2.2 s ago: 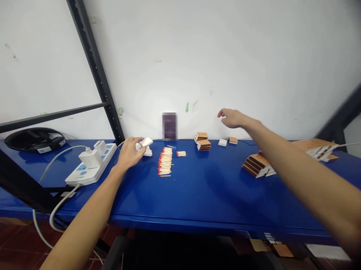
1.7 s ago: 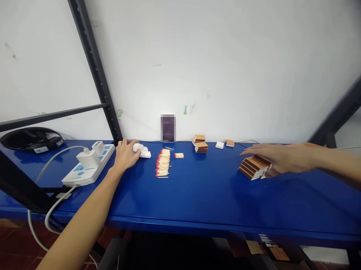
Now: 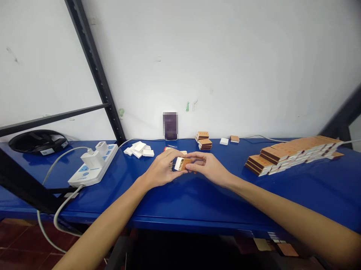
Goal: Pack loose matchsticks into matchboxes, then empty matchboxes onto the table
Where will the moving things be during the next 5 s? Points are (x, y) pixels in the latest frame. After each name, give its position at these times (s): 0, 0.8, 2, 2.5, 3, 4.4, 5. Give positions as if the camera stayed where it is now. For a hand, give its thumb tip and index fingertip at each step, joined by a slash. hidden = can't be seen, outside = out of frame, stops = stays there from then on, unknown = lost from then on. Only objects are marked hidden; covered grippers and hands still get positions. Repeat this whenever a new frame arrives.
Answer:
orange matchbox sleeve: (185, 164) (174, 155) (169, 172) (182, 173) (203, 155) (205, 152) (205, 152)
white matchbox tray: (179, 164) (181, 155) (160, 173) (166, 173) (166, 172) (134, 155) (135, 162)
white matchbox tray: (224, 141) (224, 141) (224, 141) (224, 141) (224, 141) (217, 124) (137, 144)
left hand: (187, 172)/(186, 157) (179, 164)/(179, 146) (160, 177)/(166, 166) (160, 178)/(166, 168) (160, 177)/(166, 166) (143, 161)/(142, 154) (157, 178)/(156, 180)
right hand: (187, 166)/(184, 156) (180, 153)/(177, 144) (176, 178)/(171, 170) (189, 178)/(184, 171) (208, 158)/(206, 158) (215, 124)/(217, 121) (138, 151)/(134, 139)

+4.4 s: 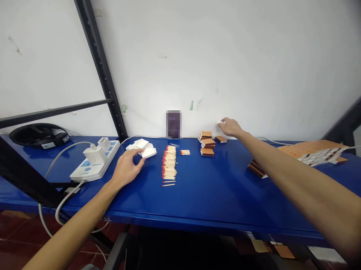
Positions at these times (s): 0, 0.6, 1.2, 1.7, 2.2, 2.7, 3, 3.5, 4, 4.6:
white matchbox tray: (221, 124) (140, 141) (141, 143) hidden hidden hidden hidden hidden hidden hidden
orange matchbox sleeve: hidden hidden hidden (262, 161) (231, 164) (192, 151) (189, 150) (189, 152) (177, 169) (188, 174)
white matchbox tray: hidden hidden hidden hidden hidden (195, 148) (180, 151) (181, 152) (166, 169) (167, 175)
left hand: (145, 158)/(145, 151) (160, 176)/(158, 178) (169, 176)/(173, 157) (156, 150)/(157, 143) (153, 149)/(155, 146) (184, 151)/(192, 143) (183, 157)/(190, 147) (186, 146)/(181, 161) (170, 175)/(175, 158) (162, 181)/(165, 170)
right hand: (218, 123)/(221, 121) (141, 148)/(137, 136) (245, 154)/(229, 144) (278, 167)/(249, 157) (239, 172)/(227, 155) (195, 147)/(188, 147) (194, 148)/(187, 147) (198, 146)/(187, 152) (179, 176)/(176, 164) (191, 181)/(191, 172)

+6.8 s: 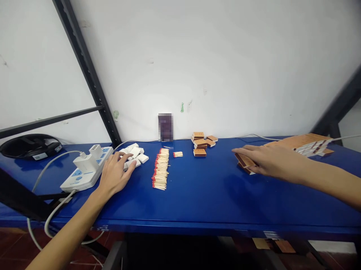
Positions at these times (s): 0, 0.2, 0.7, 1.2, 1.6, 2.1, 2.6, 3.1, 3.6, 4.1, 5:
orange matchbox sleeve: (243, 159) (212, 162) (184, 148) (187, 143) (186, 146) (186, 149) (185, 156) (209, 140) stops
white matchbox tray: hidden hidden hidden hidden hidden (178, 149) (176, 156) (179, 155) (179, 154) (161, 142) hidden
orange matchbox sleeve: hidden hidden (245, 166) (245, 166) (245, 166) (245, 166) (245, 166) (245, 166) (245, 166) (227, 162) (192, 156)
left hand: (134, 161)/(133, 156) (138, 150)/(149, 149) (179, 146)/(182, 144) (187, 138)/(183, 146) (186, 143)/(181, 149) (183, 153)/(181, 149) (177, 160)/(181, 150) (177, 159)/(179, 150) (176, 157)/(178, 149) (160, 146)/(162, 141) (160, 144)/(159, 139)
right hand: (246, 162)/(233, 154) (215, 169)/(206, 152) (190, 148)/(182, 143) (193, 143)/(187, 143) (192, 147)/(186, 146) (187, 153)/(183, 147) (189, 160)/(183, 153) (213, 143)/(208, 136) (212, 137)/(214, 134) (247, 165)/(231, 161) (190, 153)/(190, 155)

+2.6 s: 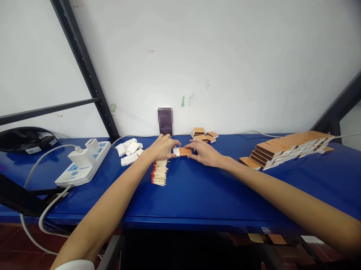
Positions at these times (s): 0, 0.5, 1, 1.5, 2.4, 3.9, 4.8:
orange matchbox sleeve: (185, 151) (211, 135) stops
white matchbox tray: (176, 151) (179, 151) (179, 149) (161, 137) hidden hidden hidden
orange matchbox sleeve: (249, 162) (249, 162) (249, 162) (230, 158) (194, 152) (186, 140) (188, 154)
white matchbox tray: hidden hidden hidden hidden (190, 150) (194, 139) (178, 153)
left hand: (177, 156)/(181, 146) (177, 155)/(179, 146) (176, 153)/(178, 145) (160, 141)/(161, 137) (159, 139)/(159, 134) (191, 148)/(195, 135) (182, 158)/(185, 148)
right hand: (189, 156)/(183, 148) (214, 139)/(209, 131) (213, 133)/(215, 130) (248, 162)/(231, 157) (191, 149)/(190, 151) (194, 141)/(185, 138) (192, 158)/(187, 151)

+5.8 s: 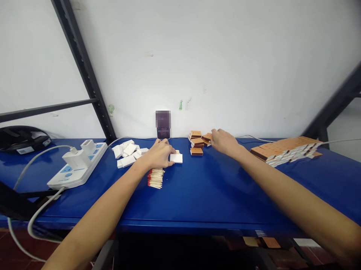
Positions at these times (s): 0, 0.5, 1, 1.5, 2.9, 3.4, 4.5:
white matchbox tray: (176, 158) (176, 155) (148, 136) hidden (143, 145) (143, 145) hidden
orange matchbox sleeve: hidden hidden (261, 152) (258, 150) (179, 148) (184, 140) (164, 141)
left hand: (175, 162)/(176, 156) (174, 160)/(175, 152) (149, 140)/(148, 136) (168, 161)/(170, 145) (176, 150)/(183, 142) (175, 138)/(176, 149) (159, 144)/(162, 144)
right hand: (213, 138)/(213, 137) (222, 138)/(217, 133) (273, 164)/(248, 149) (263, 156)/(249, 147) (184, 146)/(178, 151) (189, 141)/(180, 142) (166, 144)/(164, 145)

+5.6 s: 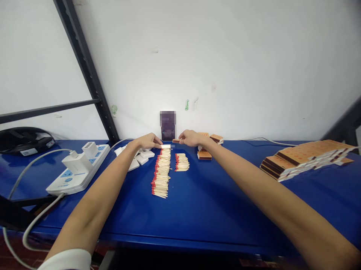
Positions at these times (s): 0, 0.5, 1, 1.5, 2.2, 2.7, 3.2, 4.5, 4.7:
orange matchbox sleeve: (177, 141) (170, 136) (170, 137) (178, 124) (222, 148) (225, 150) stops
white matchbox tray: (165, 146) (166, 147) (166, 145) (163, 141) (138, 139) (131, 145) (133, 144) hidden hidden
orange matchbox: hidden hidden hidden hidden hidden (291, 154) (287, 157) (165, 140) (163, 138)
left hand: (161, 149)/(164, 148) (162, 150)/(163, 145) (162, 148)/(164, 145) (159, 143)/(161, 140) (134, 139)/(137, 139) (134, 144)/(135, 144) (139, 141)/(140, 142) (164, 146)/(166, 135) (163, 144)/(166, 133)
right hand: (180, 145)/(177, 142) (170, 138)/(170, 135) (170, 139)/(169, 135) (181, 127)/(181, 121) (223, 152)/(225, 150) (274, 150)/(267, 138) (265, 146)/(262, 135) (168, 134)/(168, 136) (163, 136)/(164, 134)

